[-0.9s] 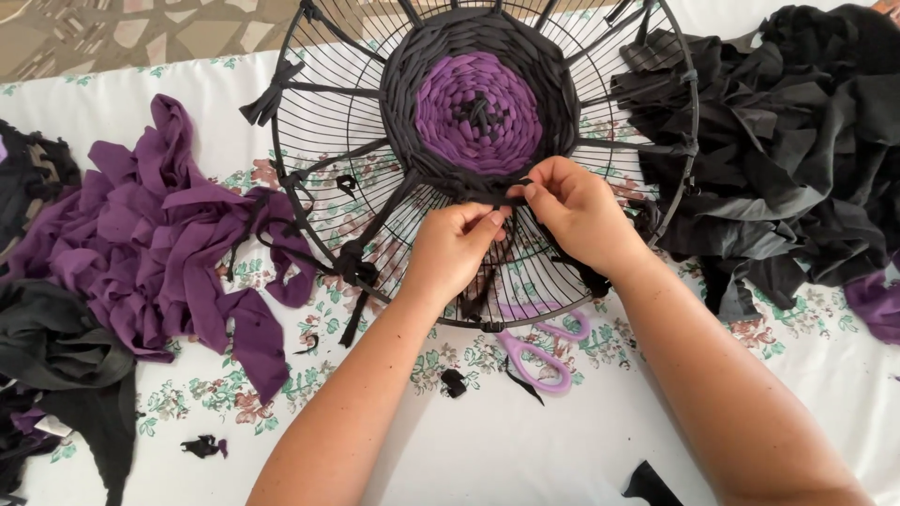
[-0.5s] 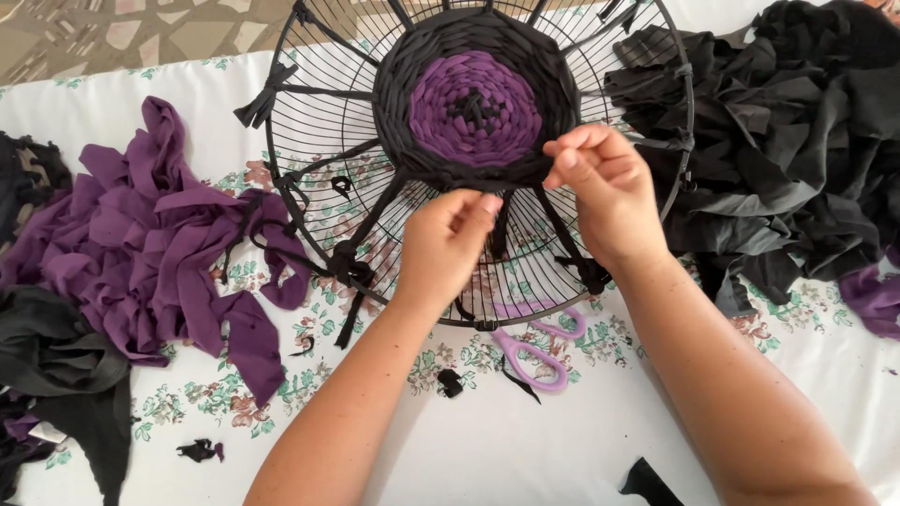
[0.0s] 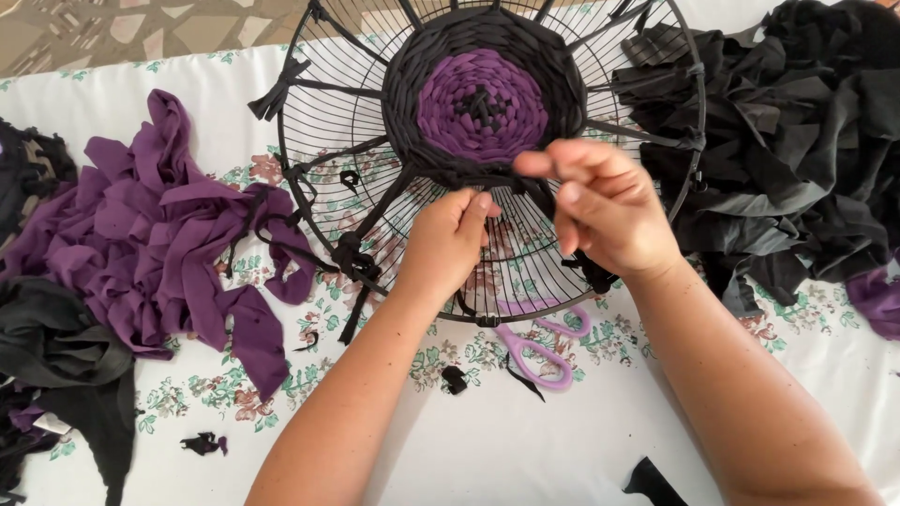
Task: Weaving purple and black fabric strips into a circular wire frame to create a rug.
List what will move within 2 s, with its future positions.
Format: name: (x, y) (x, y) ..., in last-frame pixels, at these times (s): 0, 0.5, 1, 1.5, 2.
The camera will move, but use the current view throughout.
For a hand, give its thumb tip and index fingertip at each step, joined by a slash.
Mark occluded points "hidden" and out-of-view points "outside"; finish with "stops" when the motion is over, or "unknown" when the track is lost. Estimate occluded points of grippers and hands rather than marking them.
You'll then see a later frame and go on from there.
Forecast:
round wire frame with woven rug: (482, 110) (491, 110) (497, 112) (493, 111) (502, 117)
black fabric weaving strip: (498, 197) (495, 237) (538, 169) (515, 174) (482, 253)
left hand: (488, 198)/(493, 212) (478, 188)/(495, 195) (471, 195)/(478, 174) (490, 197)/(484, 187) (486, 186)/(461, 217)
right hand: (566, 183)/(552, 163) (496, 280)/(502, 278) (556, 158)/(543, 160) (520, 186)/(523, 172) (472, 318)/(484, 303)

